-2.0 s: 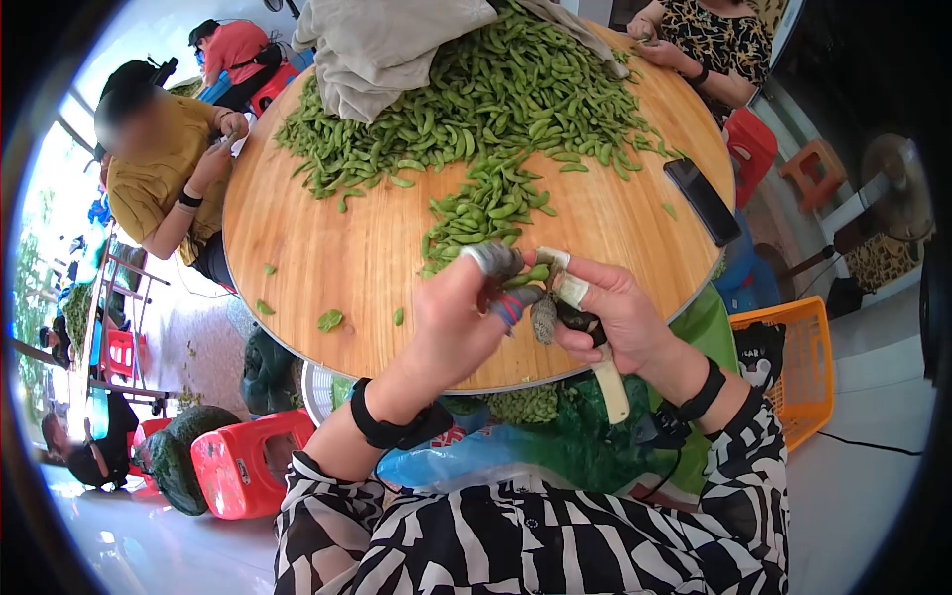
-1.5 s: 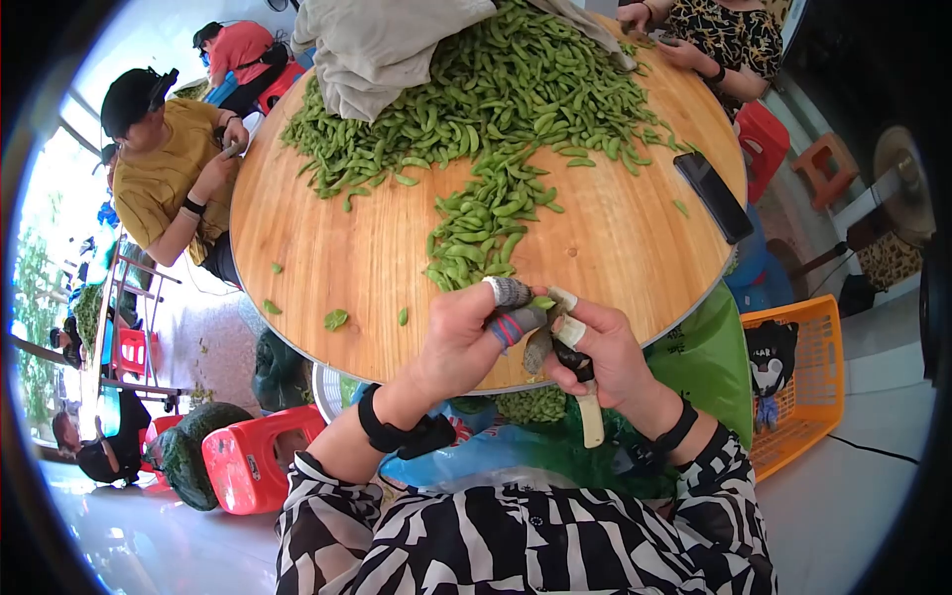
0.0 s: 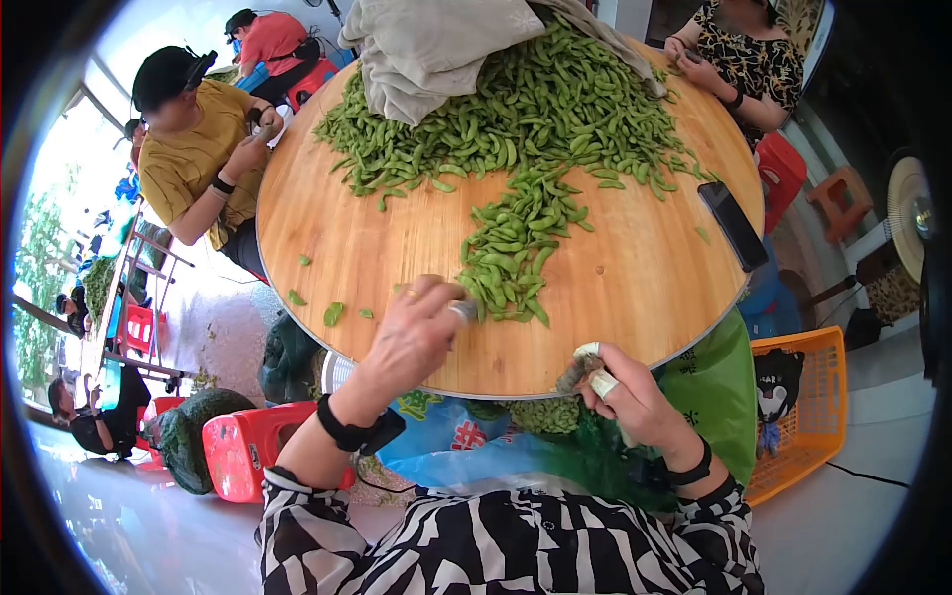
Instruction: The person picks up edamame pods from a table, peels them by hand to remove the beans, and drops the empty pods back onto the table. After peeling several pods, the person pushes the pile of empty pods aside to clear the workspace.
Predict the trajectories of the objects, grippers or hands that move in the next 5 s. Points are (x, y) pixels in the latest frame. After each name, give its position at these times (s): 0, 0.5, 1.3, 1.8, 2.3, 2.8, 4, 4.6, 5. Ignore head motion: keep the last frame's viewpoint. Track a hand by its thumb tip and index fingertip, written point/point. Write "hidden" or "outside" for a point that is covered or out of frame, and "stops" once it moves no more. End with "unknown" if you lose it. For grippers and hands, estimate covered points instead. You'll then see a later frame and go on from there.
small knife with cream handle: (613, 416) (611, 411) (599, 405) (601, 406) (603, 420) (605, 408) (604, 404) stops
green edamame pod: (455, 351) (370, 312) stops
green edamame pod: hidden (485, 305) (573, 330) (571, 337) (568, 352) (576, 352) hidden hidden hidden
green edamame pod: hidden hidden (447, 302) (447, 302) (447, 302) (447, 302) (448, 300) (562, 332) (568, 335)
left hand: (442, 323)/(453, 301) (481, 313)/(483, 294) (561, 333)/(565, 316) (553, 334)/(563, 320) (549, 363)/(562, 334) (559, 352)/(559, 355) (437, 312)/(446, 297) (538, 334)/(540, 313) (540, 340)/(542, 317)
right hand: (596, 384)/(576, 366) (596, 365)/(571, 351) (601, 355)/(570, 319) (596, 358)/(574, 321) (591, 359)/(561, 337) (589, 366)/(570, 339) (592, 393)/(573, 361) (588, 359)/(560, 322) (587, 353)/(563, 322)

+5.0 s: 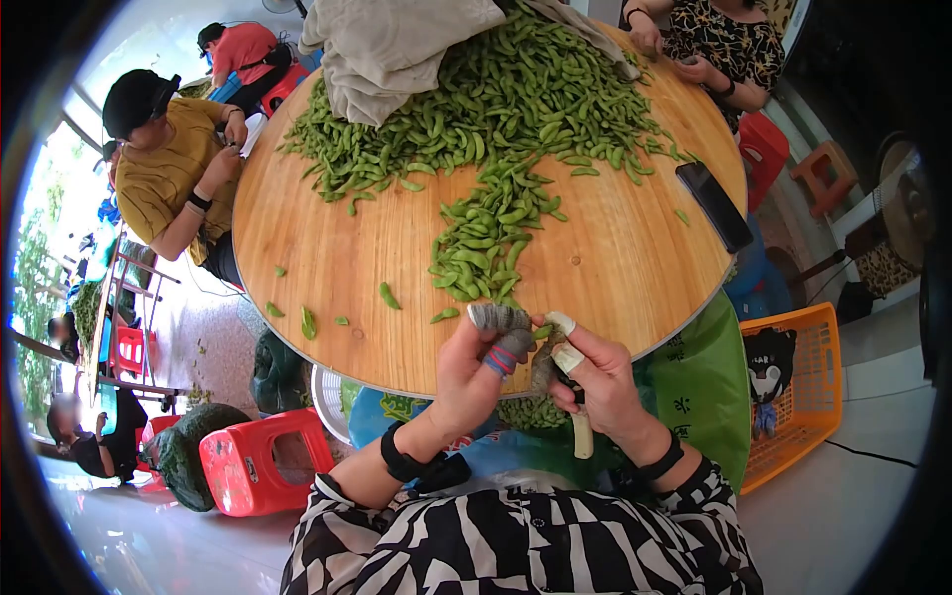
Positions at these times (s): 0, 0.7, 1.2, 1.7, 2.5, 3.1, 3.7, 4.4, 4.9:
small knife with cream handle: (577, 405) (575, 419) (578, 423) (587, 409) (583, 385) (591, 401) (603, 405) (589, 410) (585, 409)
green edamame pod: (540, 333) (530, 357) (530, 364) (544, 360) (550, 381) (437, 312) (302, 239) stops
green edamame pod: (445, 314) (445, 314) (445, 314) (445, 314) (445, 314) (445, 314) (445, 314) (541, 337) (538, 344)
left hand: (513, 339)/(514, 316) (513, 376)/(522, 347) (503, 384)/(522, 358) (523, 364)/(524, 373) (532, 372)/(542, 374) (429, 322)/(423, 313) (361, 307)/(362, 287) (529, 345)/(538, 330) (526, 352)/(533, 334)
right hand: (563, 349)/(537, 319) (551, 366)/(524, 345) (552, 372)/(523, 352) (552, 376)/(543, 348) (538, 407)/(549, 372) (574, 407)/(565, 395) (597, 395)/(570, 372) (565, 358)/(542, 320) (558, 363)/(535, 328)

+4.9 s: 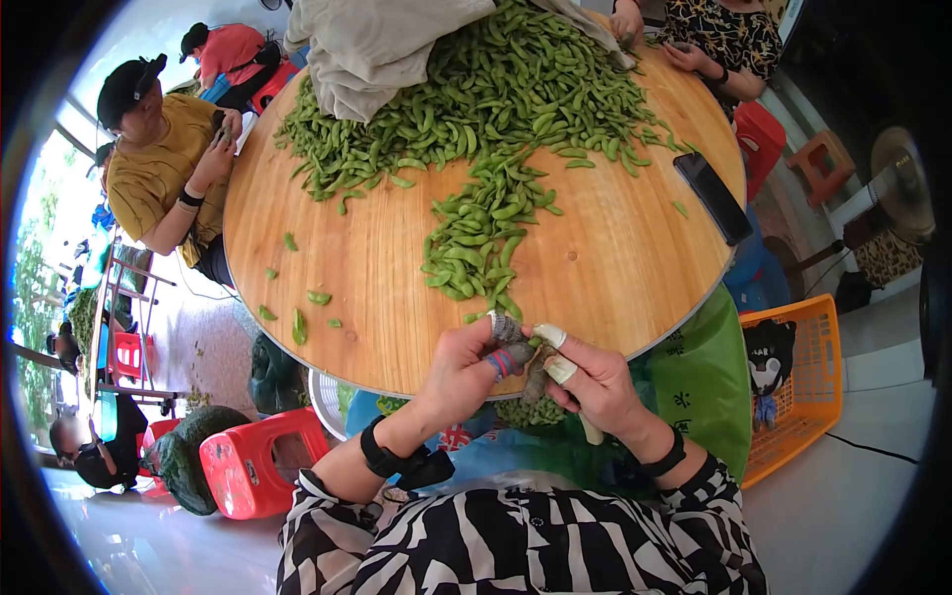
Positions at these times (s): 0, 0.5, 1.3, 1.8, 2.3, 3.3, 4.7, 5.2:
small knife with cream handle: (583, 411) (598, 382) (605, 407) (574, 410) (575, 410) (576, 423) (585, 382) (574, 394)
green edamame pod: (534, 344) (565, 366) (352, 317) stops
green edamame pod: hidden (483, 317) (471, 314) (532, 341) (531, 352) (529, 350) (543, 375) (458, 347)
left hand: (522, 352)/(529, 333) (557, 365)/(559, 361) (471, 337)/(468, 314) (523, 358)/(513, 309) (516, 361)/(498, 303) (527, 363)/(527, 343) (531, 376)/(541, 364) (441, 368)/(457, 341)
right hand: (555, 363)/(531, 328) (572, 387)/(565, 355) (595, 369)/(562, 344) (559, 360)/(530, 327) (552, 366)/(523, 338) (552, 362)/(525, 337) (572, 391)/(557, 374) (559, 401)/(549, 389)

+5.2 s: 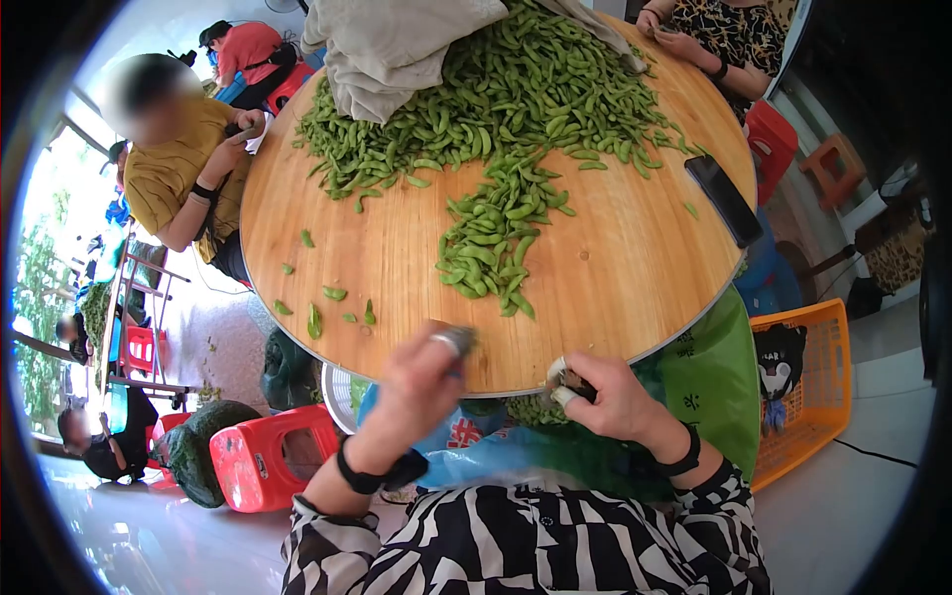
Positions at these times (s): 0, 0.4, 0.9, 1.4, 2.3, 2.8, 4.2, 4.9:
small knife with cream handle: (583, 391) (602, 406) (583, 415) (584, 410) (596, 402) (590, 420) (581, 385) (587, 399)
green edamame pod: (470, 342) (361, 326) (361, 326) (361, 326) (361, 326) (361, 326) (361, 326) hidden
green edamame pod: hidden (451, 278) (472, 308) (545, 328) (546, 331) (545, 345) (542, 361) (349, 293)
left hand: (453, 363)/(469, 336) (446, 290)/(448, 272) (481, 322)/(489, 299) (526, 337)/(532, 311) (533, 347)/(538, 324) (524, 358)/(537, 333) (533, 376)/(536, 340) (350, 315)/(349, 298)
right hand: (569, 398)/(559, 385) (593, 361)/(569, 355) (571, 357)/(537, 346) (574, 352)/(543, 319) (577, 341)/(549, 322) (566, 355)/(537, 336) (556, 385)/(558, 362) (571, 405)/(561, 395)

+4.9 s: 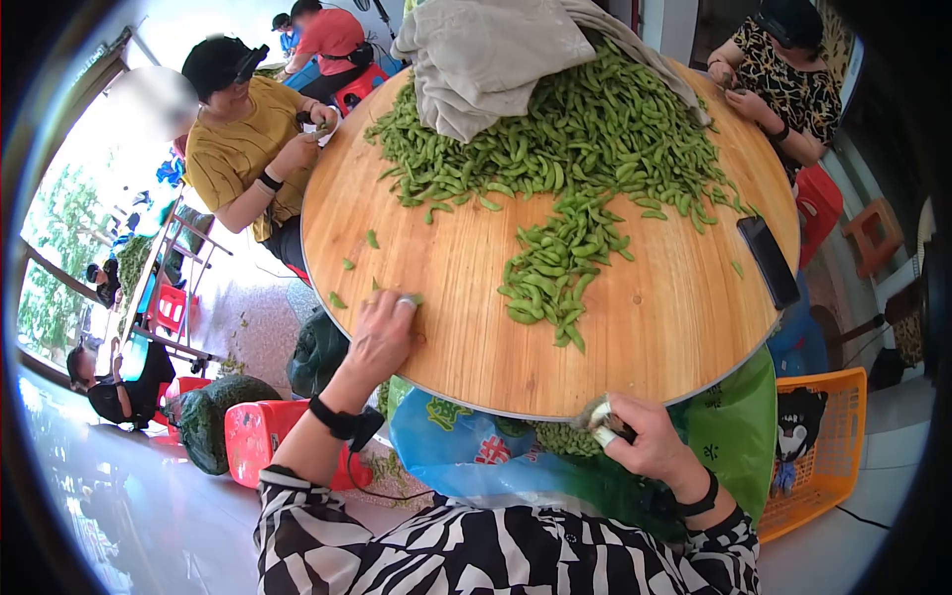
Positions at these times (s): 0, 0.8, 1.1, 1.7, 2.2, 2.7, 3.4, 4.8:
small knife with cream handle: (623, 433) (623, 430) (633, 442) (628, 437) (617, 439) (620, 440) (627, 458) (626, 440)
green edamame pod: hidden hidden hidden (550, 309) (602, 358) (600, 364) (591, 396) (612, 382)
left hand: (409, 320)/(411, 304) (355, 301)/(354, 296) (529, 284)/(541, 274) (534, 321)/(535, 303) (578, 370)/(589, 354) (586, 374)/(595, 355) (574, 383)/(585, 383) (568, 406)/(584, 390)
right hand: (607, 436)/(600, 426) (608, 436)/(594, 423) (621, 409)/(600, 391) (624, 386)/(603, 358) (616, 381)/(596, 349) (614, 387)/(594, 352) (609, 406)/(583, 383) (615, 391)/(605, 391)

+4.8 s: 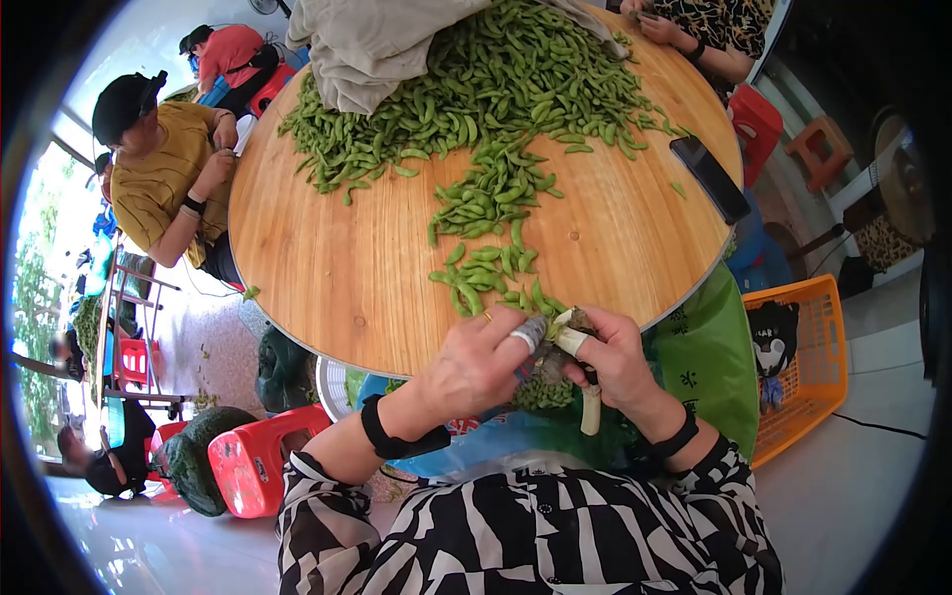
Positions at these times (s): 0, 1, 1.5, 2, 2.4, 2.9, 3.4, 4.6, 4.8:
small knife with cream handle: (591, 382) (608, 346) (603, 344) (595, 385) (582, 387) (597, 396) (593, 397) (591, 397) (597, 374)
green edamame pod: (558, 323) (562, 342) (563, 353) (548, 368) (373, 341) stops
green edamame pod: (496, 336) (496, 336) (496, 336) (496, 336) (496, 336) (546, 324) (549, 329) (546, 334) (553, 346)
left hand: (520, 359)/(532, 338) (544, 347)/(547, 341) (539, 363)/(536, 341) (528, 380)/(526, 355) (370, 361)/(368, 352) (532, 347)/(530, 326) (534, 343)/(541, 319) (531, 344)/(532, 336) (539, 350)/(540, 356)
right hand: (566, 333)/(555, 335) (576, 344)/(585, 326) (587, 341)/(588, 328) (559, 383)/(554, 365) (570, 399)/(561, 390) (582, 342)/(554, 325) (575, 347)/(543, 316) (565, 348)/(535, 328) (554, 356)/(553, 343)

